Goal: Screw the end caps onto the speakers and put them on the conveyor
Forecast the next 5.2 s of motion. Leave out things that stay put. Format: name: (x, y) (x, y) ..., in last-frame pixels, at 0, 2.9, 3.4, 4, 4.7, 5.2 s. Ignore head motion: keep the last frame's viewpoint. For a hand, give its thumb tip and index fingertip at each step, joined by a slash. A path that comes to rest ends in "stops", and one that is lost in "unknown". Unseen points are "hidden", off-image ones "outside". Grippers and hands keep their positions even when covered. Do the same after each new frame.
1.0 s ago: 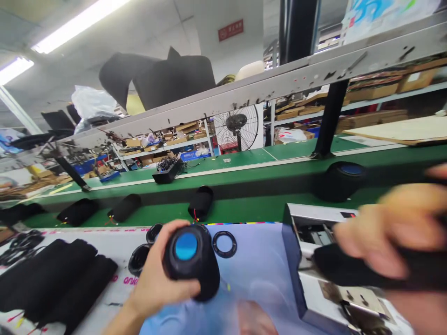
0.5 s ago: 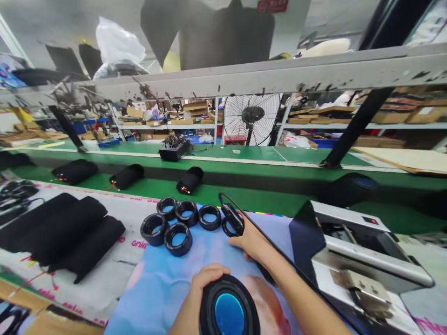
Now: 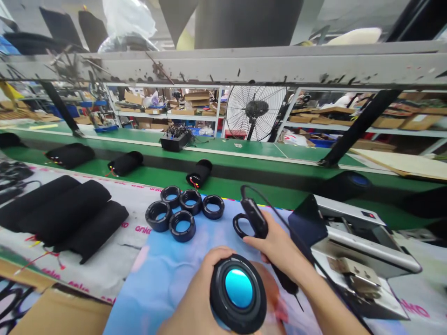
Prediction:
black electric screwdriver: (267, 242) hidden (281, 275) outside hidden hidden
black cylindrical speaker with blue center: (237, 293) (239, 293) (238, 297) (309, 293) (332, 304) (336, 307)
black end cap ring: (244, 226) (240, 294) (238, 294) (302, 292) (322, 302) (327, 305)
left hand: outside/(236, 255) outside/(231, 247) outside/(234, 253) outside/(293, 257) outside/(318, 266) outside/(325, 269)

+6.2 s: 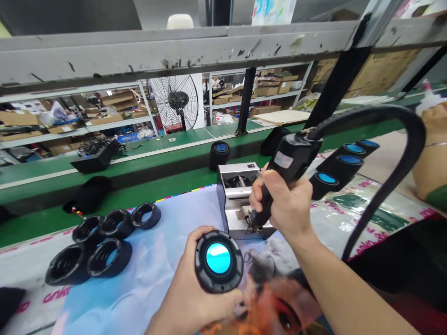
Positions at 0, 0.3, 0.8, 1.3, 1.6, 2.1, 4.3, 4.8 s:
black electric screwdriver: (283, 175) (334, 156) hidden hidden hidden (280, 177) hidden hidden
black cylindrical speaker with blue center: (219, 155) (219, 155) (219, 155) (219, 155) (219, 155) (219, 155) (219, 155) (193, 151)
left hand: (241, 293)/(212, 233) (239, 290)/(212, 232) (245, 288)/(217, 229) (251, 263)/(227, 231) (244, 291)/(212, 230) (239, 290)/(209, 230) (154, 160)/(149, 157) (195, 149)/(188, 144)
right hand: (255, 172)/(261, 183) (340, 147)/(290, 163) unknown

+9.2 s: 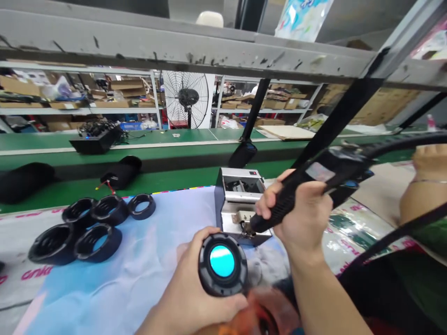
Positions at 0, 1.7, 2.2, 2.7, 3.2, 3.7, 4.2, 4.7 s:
black electric screwdriver: (307, 186) hidden hidden (360, 173) (331, 173) (342, 185) (364, 173) hidden
left hand: (240, 304)/(217, 234) (241, 310)/(218, 234) (244, 309)/(219, 234) (237, 309)/(217, 234) (234, 304)/(216, 235) (239, 303)/(217, 234) (245, 304)/(219, 236) (249, 307)/(224, 239)

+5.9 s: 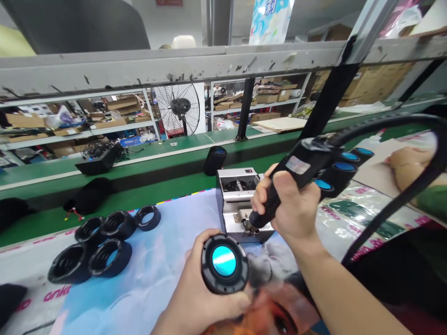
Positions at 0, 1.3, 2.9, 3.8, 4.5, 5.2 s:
black electric screwdriver: (290, 179) (298, 178) hidden (316, 240) (325, 179) hidden
left hand: (252, 301)/(221, 235) (248, 302)/(219, 235) (261, 319)/(223, 239) (253, 311)/(225, 237) (252, 307)/(220, 235) (256, 309)/(228, 238)
right hand: (270, 171)/(267, 186) (291, 168)/(277, 181) unknown

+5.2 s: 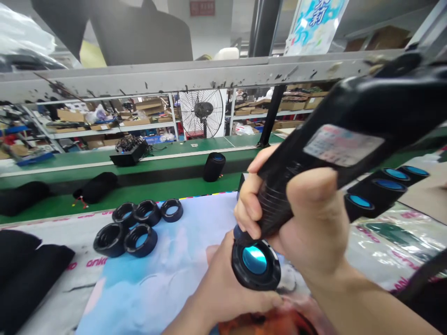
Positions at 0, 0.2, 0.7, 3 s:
black electric screwdriver: (318, 154) (281, 160) (254, 175) (372, 150)
black cylindrical speaker with blue center: (214, 167) (214, 167) hidden (200, 166)
left hand: (286, 308)/(254, 239) (287, 309)/(253, 245) (284, 301)/(250, 243) (208, 155)/(202, 147)

